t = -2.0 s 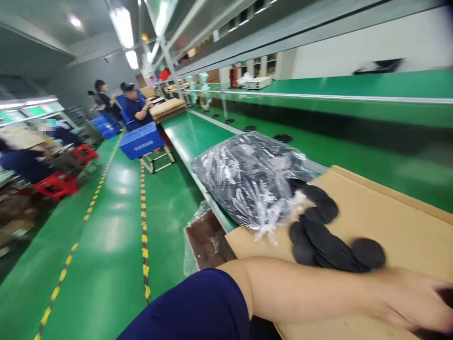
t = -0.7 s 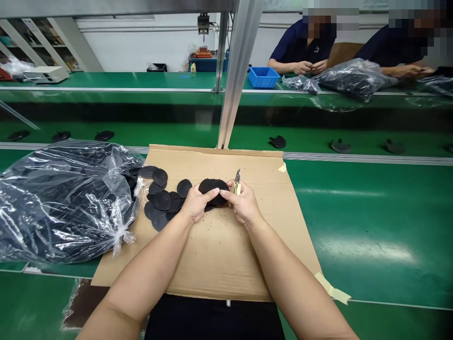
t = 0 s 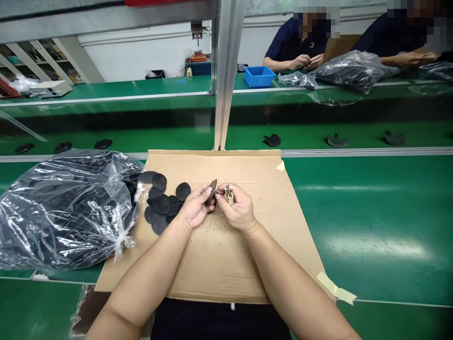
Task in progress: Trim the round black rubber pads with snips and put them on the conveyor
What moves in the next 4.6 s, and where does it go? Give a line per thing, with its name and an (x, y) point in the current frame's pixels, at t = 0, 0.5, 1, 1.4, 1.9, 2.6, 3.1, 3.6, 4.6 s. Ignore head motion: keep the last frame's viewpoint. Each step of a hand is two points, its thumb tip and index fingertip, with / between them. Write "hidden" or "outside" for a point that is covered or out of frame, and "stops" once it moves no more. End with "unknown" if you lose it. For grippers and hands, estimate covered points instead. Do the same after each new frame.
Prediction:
yellow-handled snips: (229, 195) (277, 147) (271, 133) (257, 181) (243, 195) (229, 197) (229, 199) (234, 196) (221, 207)
round black pad assembly: (211, 192) (188, 165) (168, 142) stops
curved black pad with stem: (273, 141) (273, 141) (272, 144) (230, 186) (221, 194) (205, 189) (205, 190) (209, 187) (208, 198)
left hand: (213, 191)/(212, 186) (180, 142)/(178, 131) (215, 179)/(215, 176) (209, 183)/(226, 198) (221, 200)/(219, 189) (208, 191)/(208, 191) (209, 192)/(206, 192) (207, 185)/(203, 183) (213, 186)/(212, 188)
right hand: (218, 196)/(218, 190) (272, 153)/(276, 147) (272, 141)/(274, 138) (242, 184)/(243, 178) (232, 197)/(234, 186) (226, 200)/(224, 191) (231, 203)/(223, 196) (229, 200)/(225, 193) (223, 211)/(216, 202)

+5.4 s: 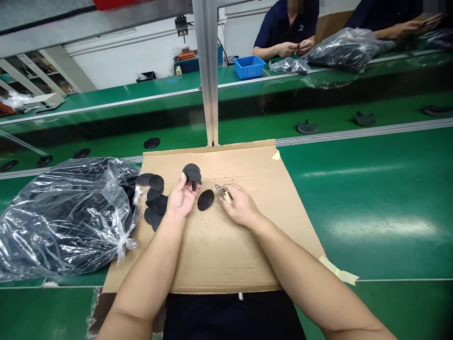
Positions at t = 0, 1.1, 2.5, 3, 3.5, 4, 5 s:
yellow-handled snips: (224, 194) (236, 184) (236, 185) (233, 191) (233, 195) (235, 194) (294, 127)
curved black pad with stem: (192, 174) (204, 187) (213, 190) (213, 189) (216, 190) (207, 187) (183, 139)
oval black rubber pad: (206, 199) (222, 197) (219, 192) (213, 189) (217, 191) (208, 189) (183, 140)
left hand: (187, 172)/(188, 176) (216, 190)/(212, 181) (220, 193)/(218, 186) (212, 185)/(215, 183) (213, 188)/(219, 185) (212, 185)/(207, 175) (232, 205)/(230, 200)
right hand: (220, 197)/(218, 190) (224, 195)/(223, 183) (220, 194)/(227, 184) (219, 197)/(219, 189) (222, 193)/(221, 192) (226, 191)/(224, 188) (286, 133)/(297, 128)

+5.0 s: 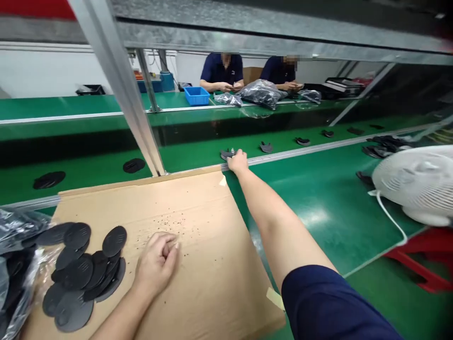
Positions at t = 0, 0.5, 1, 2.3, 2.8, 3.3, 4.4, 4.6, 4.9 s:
yellow-handled snips: (233, 153) (230, 151) (229, 142) (156, 236) (159, 235) (164, 233) (156, 246) stops
curved black pad with stem: (226, 155) (214, 159) (204, 154) (74, 270) (85, 267) (87, 256) (103, 273) (104, 277) (108, 270)
left hand: (177, 248)/(176, 241) (173, 249)/(176, 248) (170, 247)/(171, 247) (130, 233)/(130, 227) (132, 234)/(132, 229) (132, 232)/(128, 221) (137, 231)/(141, 227) (135, 234)/(142, 228) (134, 229)/(137, 227)
right hand: (227, 159)/(235, 153) (226, 156)/(229, 151) (224, 148)/(225, 144) (156, 243)/(151, 229) (161, 239)/(153, 228) (163, 238)/(155, 225) (159, 251)/(145, 238) (164, 250)/(150, 240) (160, 251)/(150, 240)

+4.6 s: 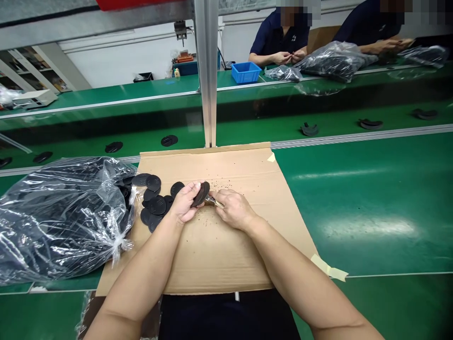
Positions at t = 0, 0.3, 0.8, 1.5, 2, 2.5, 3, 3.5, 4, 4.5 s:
yellow-handled snips: (214, 200) (216, 200) (197, 184) (210, 175) (221, 180) (227, 178) (215, 186) (219, 182) (222, 181) (215, 189)
curved black pad with stem: (202, 194) (202, 191) (158, 168) (165, 174) (191, 183) (184, 178) (190, 180) (194, 185) (197, 186) (197, 185)
oval black rubber pad: (177, 189) (177, 189) (177, 189) (198, 179) (205, 182) (206, 178) (197, 182) (199, 187) (201, 189) (198, 186)
left hand: (203, 184)/(203, 183) (201, 181)/(200, 182) (161, 173)/(156, 176) (171, 172)/(171, 172) (202, 187)/(197, 175) (199, 183)/(197, 175) (197, 183)/(196, 175) (201, 186)/(201, 177) (204, 189)/(204, 181) (198, 183)/(200, 182)
right hand: (219, 205)/(207, 195) (216, 203)/(208, 194) (194, 191)/(194, 184) (197, 180)/(201, 175) (207, 181)/(213, 175) (211, 180)/(220, 177) (202, 184)/(209, 185) (204, 184)/(210, 181) (203, 188)/(214, 181) (203, 190)/(202, 185)

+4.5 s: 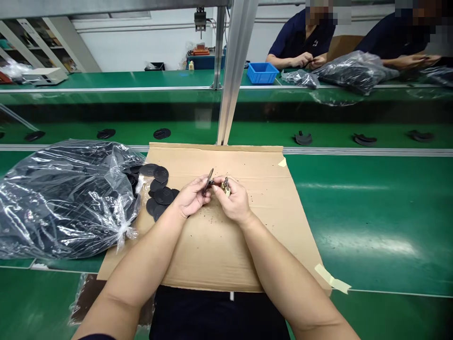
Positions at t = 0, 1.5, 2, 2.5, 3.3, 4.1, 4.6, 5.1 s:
yellow-handled snips: (226, 187) (290, 159) (287, 141) (272, 176) (231, 195) (232, 193) (232, 192) (236, 192)
curved black pad with stem: (303, 139) (303, 139) (298, 138) (249, 161) (207, 181) (211, 183) (211, 183) (206, 179)
left hand: (209, 179)/(210, 178) (214, 146)/(213, 140) (215, 181)/(211, 176) (218, 176)/(229, 189) (212, 180)/(209, 177) (215, 181)/(212, 179) (215, 182)/(212, 180) (212, 180)/(206, 174)
right hand: (214, 187)/(213, 182) (277, 157)/(280, 155) (282, 143)/(286, 142) (270, 185)/(253, 169) (224, 195)/(224, 191) (230, 194)/(228, 185) (231, 195)/(228, 185) (233, 192)/(229, 186)

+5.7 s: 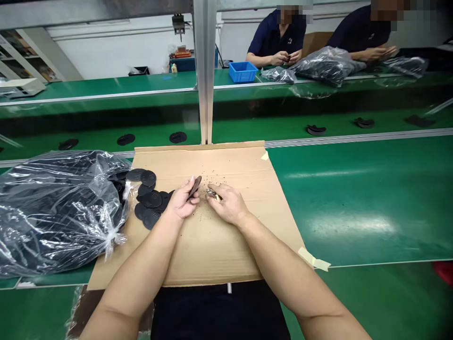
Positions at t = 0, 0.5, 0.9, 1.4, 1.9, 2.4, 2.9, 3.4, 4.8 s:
yellow-handled snips: (213, 194) (210, 198) (210, 198) (212, 203) (224, 186) (176, 192) (194, 190) (219, 191) (223, 189)
curved black pad with stem: (195, 187) (198, 191) (200, 192) (202, 195) (184, 170) (149, 165) (153, 167) (192, 180) (199, 187)
oval black rubber pad: hidden hidden hidden hidden hidden (174, 201) (185, 196) (204, 183) (208, 188)
left hand: (196, 177)/(198, 178) (202, 179)/(203, 181) (203, 179)/(203, 182) (206, 180)/(207, 184) (181, 172)/(178, 168) (146, 165)/(145, 169) (159, 169)/(154, 167) (203, 184)/(199, 175) (208, 190)/(206, 186)
right hand: (209, 195)/(207, 186) (208, 201)/(205, 192) (209, 202)/(206, 196) (213, 204)/(212, 205) (216, 187)/(216, 181) (176, 199)/(178, 198) (190, 194)/(191, 196) (211, 182)/(212, 188) (204, 187)/(208, 181)

